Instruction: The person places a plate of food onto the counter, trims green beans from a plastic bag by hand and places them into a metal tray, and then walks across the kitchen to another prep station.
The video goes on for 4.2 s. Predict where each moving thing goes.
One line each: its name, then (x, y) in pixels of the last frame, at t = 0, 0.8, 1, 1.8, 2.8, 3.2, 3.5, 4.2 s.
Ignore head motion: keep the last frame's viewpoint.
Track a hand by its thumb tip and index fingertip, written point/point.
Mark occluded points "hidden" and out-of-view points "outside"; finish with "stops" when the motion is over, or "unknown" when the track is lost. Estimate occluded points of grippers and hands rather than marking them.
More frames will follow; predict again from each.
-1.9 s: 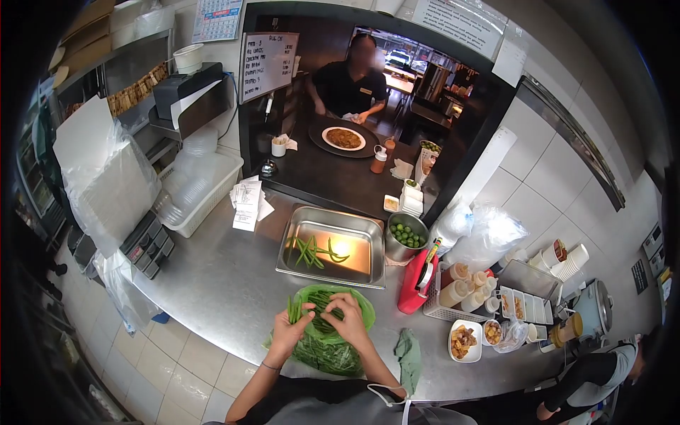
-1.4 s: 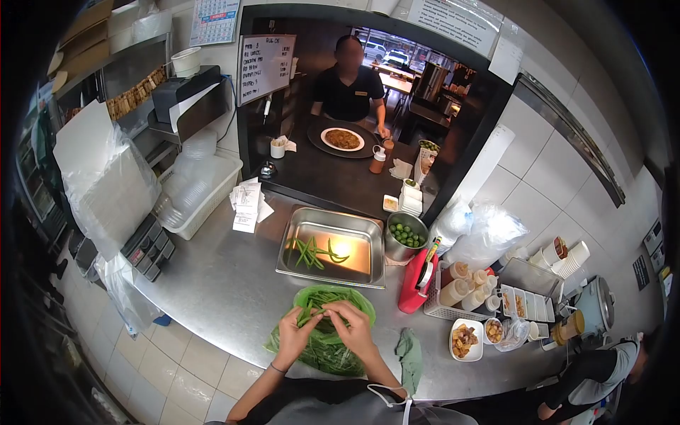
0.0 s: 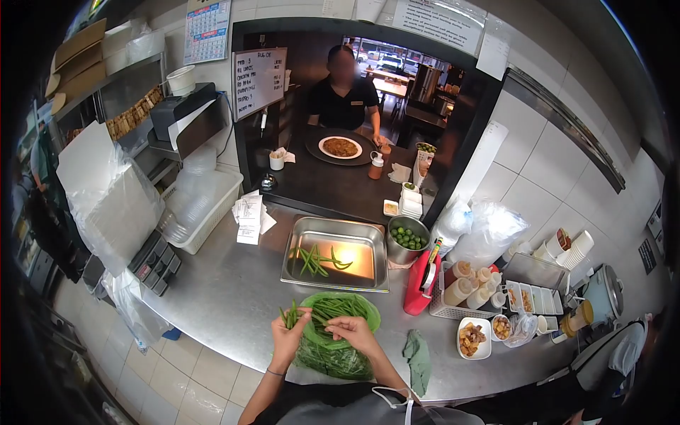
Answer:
left hand: (308, 313)/(309, 311) (301, 309)/(308, 306) (286, 304)/(291, 314) (313, 318)/(315, 313) (296, 306)/(298, 303) (314, 314)/(319, 314) (303, 311)/(311, 311) (321, 326)/(320, 328)
right hand: (330, 325)/(326, 325) (349, 301)/(346, 301) (337, 319)/(332, 315) (331, 318)/(332, 313) (335, 316)/(336, 320) (336, 307)/(335, 311) (335, 321)/(332, 314) (328, 331)/(329, 326)

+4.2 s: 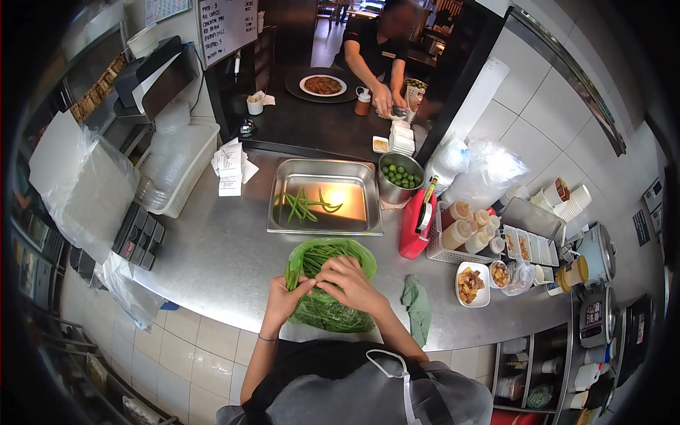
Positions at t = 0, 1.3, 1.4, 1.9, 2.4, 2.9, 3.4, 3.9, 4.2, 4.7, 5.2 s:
bunch of green beans: (292, 276) (309, 284) (290, 278) (278, 283) (296, 277) (297, 277) (285, 274) (281, 274) (278, 278) (287, 278) (276, 282)
left hand: (313, 280)/(312, 282) (326, 282)/(325, 286) (310, 271)/(313, 275) (278, 259)/(282, 257) (316, 275)/(315, 269) (310, 273)/(308, 270) (303, 269)/(305, 268) (292, 264)/(299, 265) (283, 262)/(288, 276) (301, 268)/(304, 264) (293, 282)/(300, 279)
right hand: (321, 286)/(322, 280) (356, 235)/(349, 241) (337, 253)/(338, 254) (322, 282)/(322, 273) (321, 264)/(318, 249) (327, 261)/(319, 256) (313, 281)/(312, 278) (314, 300)/(313, 300) (318, 276)/(319, 271) (319, 276)/(318, 268) (318, 267)/(318, 256)

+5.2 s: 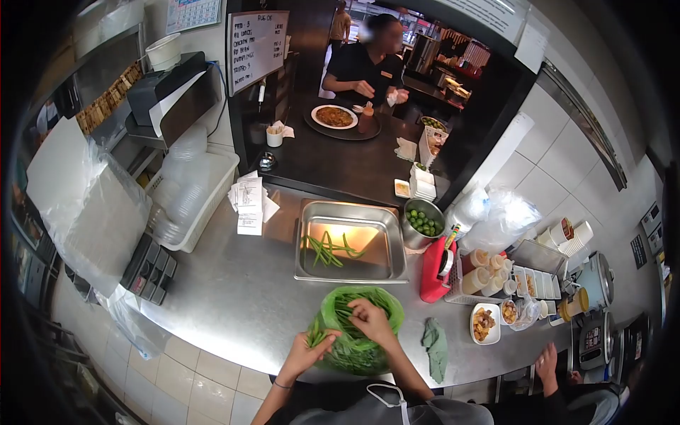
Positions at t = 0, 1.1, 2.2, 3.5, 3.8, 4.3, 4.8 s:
bunch of green beans: (316, 336) (277, 304) (327, 339) (263, 328) (295, 327) (330, 262) (315, 247)
left hand: (335, 336)/(339, 333) (300, 295)/(301, 290) (341, 336)/(337, 332) (254, 304)/(263, 307) (302, 310)/(307, 312) (345, 255)/(345, 253) (324, 243)/(307, 229)
right hand: (352, 317)/(352, 307) (342, 319)/(337, 314) (364, 333)/(357, 322) (369, 301)/(366, 277) (348, 311)/(340, 296) (392, 301)/(391, 289) (360, 271)/(360, 255)

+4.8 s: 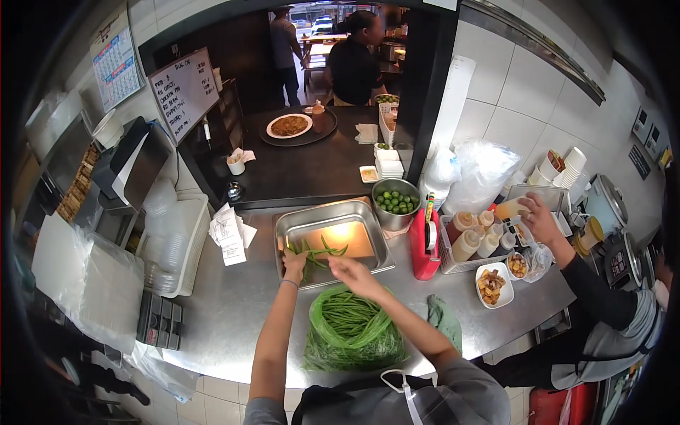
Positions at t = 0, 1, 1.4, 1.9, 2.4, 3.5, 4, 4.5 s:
small white square sauce dish: (369, 173) (369, 173) (366, 170) (362, 168) (340, 164) (299, 155) stops
left hand: (305, 250)/(287, 242) (251, 283)/(234, 277) (251, 282)/(235, 277) (251, 281)/(238, 277) (253, 282)/(240, 277) (257, 283)/(240, 277) (346, 340)/(344, 331) (348, 334)/(346, 327)
right hand: (333, 270)/(330, 255) (326, 183)/(333, 170) (354, 169)/(373, 166) (354, 173)/(373, 166) (337, 170)/(353, 158) (303, 222)/(299, 229) (349, 323)/(344, 319) (353, 323)/(353, 318)

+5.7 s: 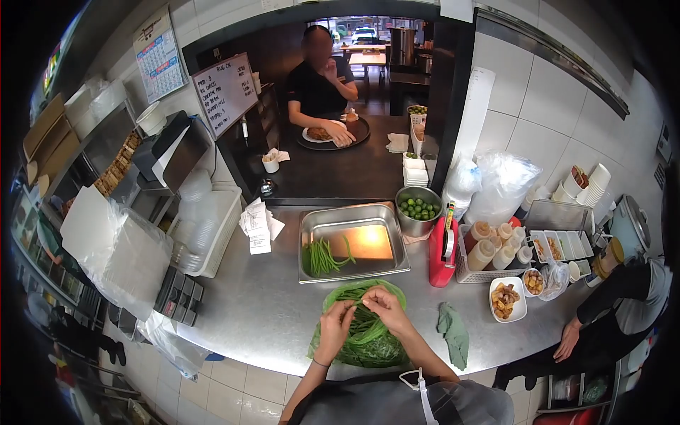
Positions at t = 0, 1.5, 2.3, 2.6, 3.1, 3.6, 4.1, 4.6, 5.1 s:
small bunch of green beans: (351, 305) (327, 302) (331, 311) (328, 309) (338, 308) (314, 307) (339, 312) (328, 313) (325, 310)
left hand: (354, 306)/(353, 302) (317, 296)/(318, 298) (329, 298)/(334, 294) (341, 304)/(342, 300) (353, 307)/(350, 309) (327, 300)/(329, 299) (337, 302)/(345, 304) (325, 299)/(333, 304) (341, 303)/(343, 301)
right hand: (364, 299)/(364, 299) (359, 301)/(357, 301) (361, 312)/(359, 305) (359, 313)/(359, 308) (358, 300)/(353, 294) (361, 306)/(363, 304) (352, 315)/(350, 314) (350, 318)/(347, 313) (352, 304)/(352, 300)

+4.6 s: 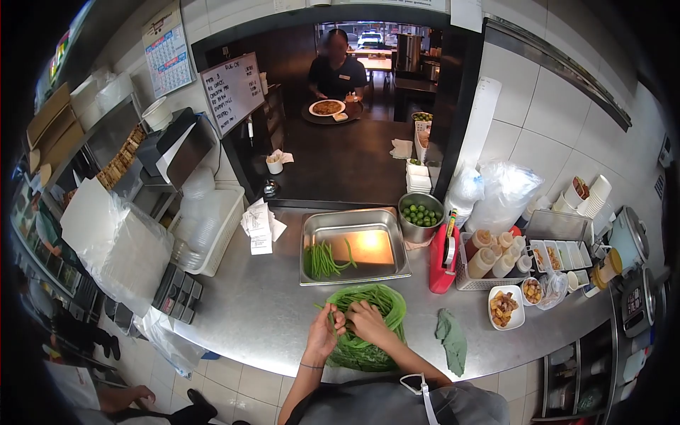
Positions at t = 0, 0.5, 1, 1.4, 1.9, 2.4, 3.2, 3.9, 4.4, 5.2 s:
small bunch of green beans: (329, 316) (327, 313) (339, 314) (346, 317) (316, 311) (311, 312) (323, 312) (309, 309) (303, 309) (341, 323)
left hand: (327, 302)/(334, 307) (342, 307)/(345, 305) (348, 311)/(345, 307) (357, 315)/(350, 315) (329, 302)/(328, 300) (324, 301)/(324, 299) (338, 307)/(340, 304) (322, 302)/(323, 304) (316, 301)/(318, 301) (350, 320)/(349, 314)
right hand: (350, 322)/(347, 316) (354, 308)/(353, 303) (366, 303)/(367, 299) (356, 301)/(355, 301) (353, 314)/(351, 309) (360, 308)/(357, 303) (355, 316)/(358, 310) (353, 316)/(352, 312) (361, 309)/(361, 307) (364, 316)/(355, 306)

